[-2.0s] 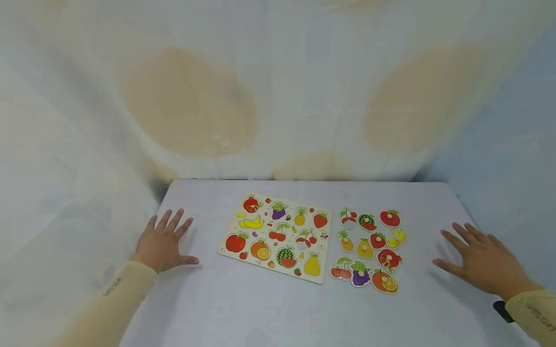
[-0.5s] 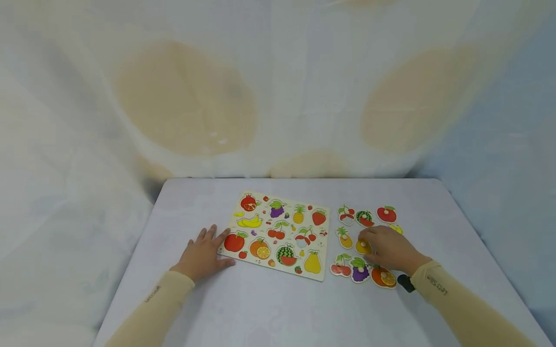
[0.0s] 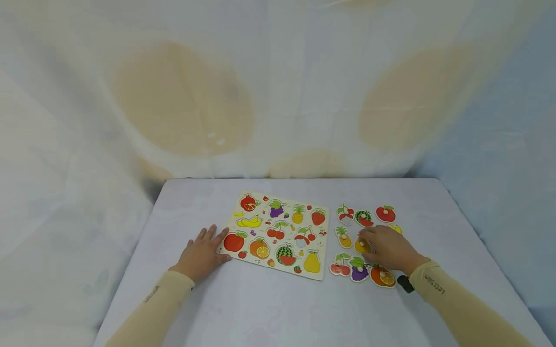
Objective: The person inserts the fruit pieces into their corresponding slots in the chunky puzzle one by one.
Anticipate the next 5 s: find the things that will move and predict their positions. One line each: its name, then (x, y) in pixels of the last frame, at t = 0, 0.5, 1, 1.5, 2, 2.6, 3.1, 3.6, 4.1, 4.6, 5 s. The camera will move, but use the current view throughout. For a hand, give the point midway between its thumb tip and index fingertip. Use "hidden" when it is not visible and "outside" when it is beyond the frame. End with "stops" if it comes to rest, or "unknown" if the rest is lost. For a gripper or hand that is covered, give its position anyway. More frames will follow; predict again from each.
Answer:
yellow pear puzzle piece: (361, 246) (357, 244) (354, 243) (321, 253) (311, 262) stops
right hand: (361, 250) (358, 250) (353, 249) (321, 258) (311, 267) (310, 267) (310, 268) (311, 267) (316, 263) (350, 244) (342, 243)

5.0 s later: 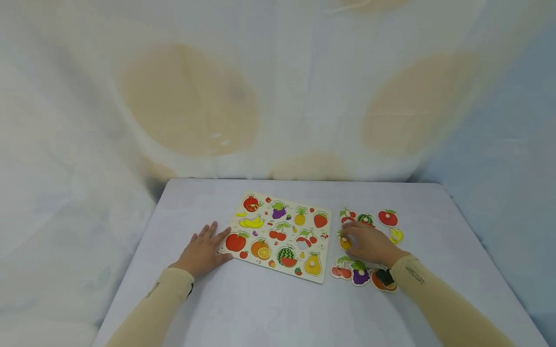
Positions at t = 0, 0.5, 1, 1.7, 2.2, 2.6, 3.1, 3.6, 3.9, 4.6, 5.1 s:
pineapple puzzle piece: (345, 241) (345, 242) (345, 243) (348, 242) (345, 238) (338, 235) (314, 220) (300, 218) stops
right hand: (344, 246) (344, 246) (345, 249) (347, 247) (345, 244) (337, 239) (312, 223) (300, 221) (300, 221) (300, 220) (318, 218)

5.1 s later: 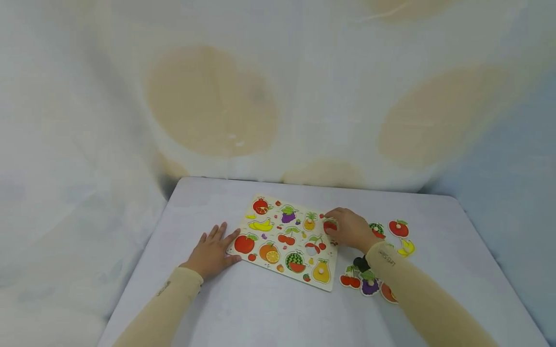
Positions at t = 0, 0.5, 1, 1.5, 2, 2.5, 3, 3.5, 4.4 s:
strawberry puzzle piece: (386, 250) (386, 250) (386, 250) (387, 250) (388, 251) (387, 250) (387, 247) (370, 238) (331, 227)
right hand: (328, 224) (369, 231) (383, 245) (383, 255) (383, 255) (383, 254) (383, 252) (367, 242) (331, 231)

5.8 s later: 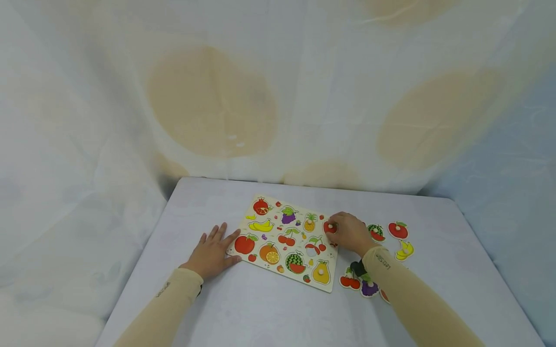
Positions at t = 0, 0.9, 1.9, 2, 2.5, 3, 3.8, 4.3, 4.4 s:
right hand: (329, 230) (355, 233) (363, 232) (360, 231) (355, 229) stops

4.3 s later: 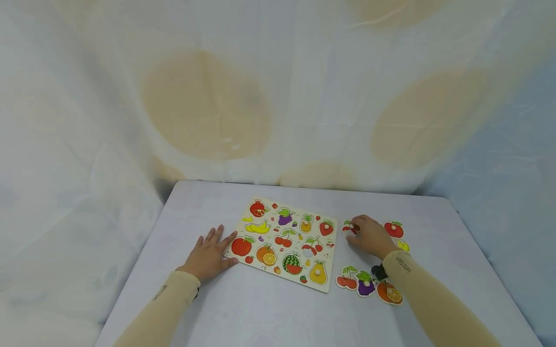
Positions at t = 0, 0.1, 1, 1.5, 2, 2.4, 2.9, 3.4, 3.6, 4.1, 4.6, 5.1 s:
red and white lychee puzzle piece: (350, 227) (350, 228) (342, 233) (323, 240) (312, 246) stops
right hand: (350, 231) (350, 231) (340, 238) (324, 244) (312, 249) (309, 251) (311, 250) (355, 248) (364, 262) (350, 279) (346, 280) (345, 280)

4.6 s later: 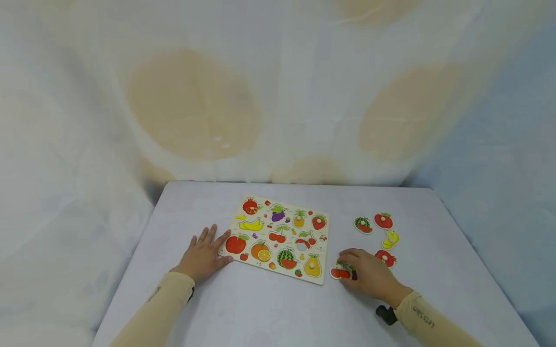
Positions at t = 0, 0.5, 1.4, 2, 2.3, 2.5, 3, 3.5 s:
red cherries puzzle piece: (341, 271) (340, 271) (334, 252) (290, 230) (278, 231) (276, 234) (276, 233) hidden
right hand: (339, 272) (338, 272) (333, 254) (292, 235) (279, 235) stops

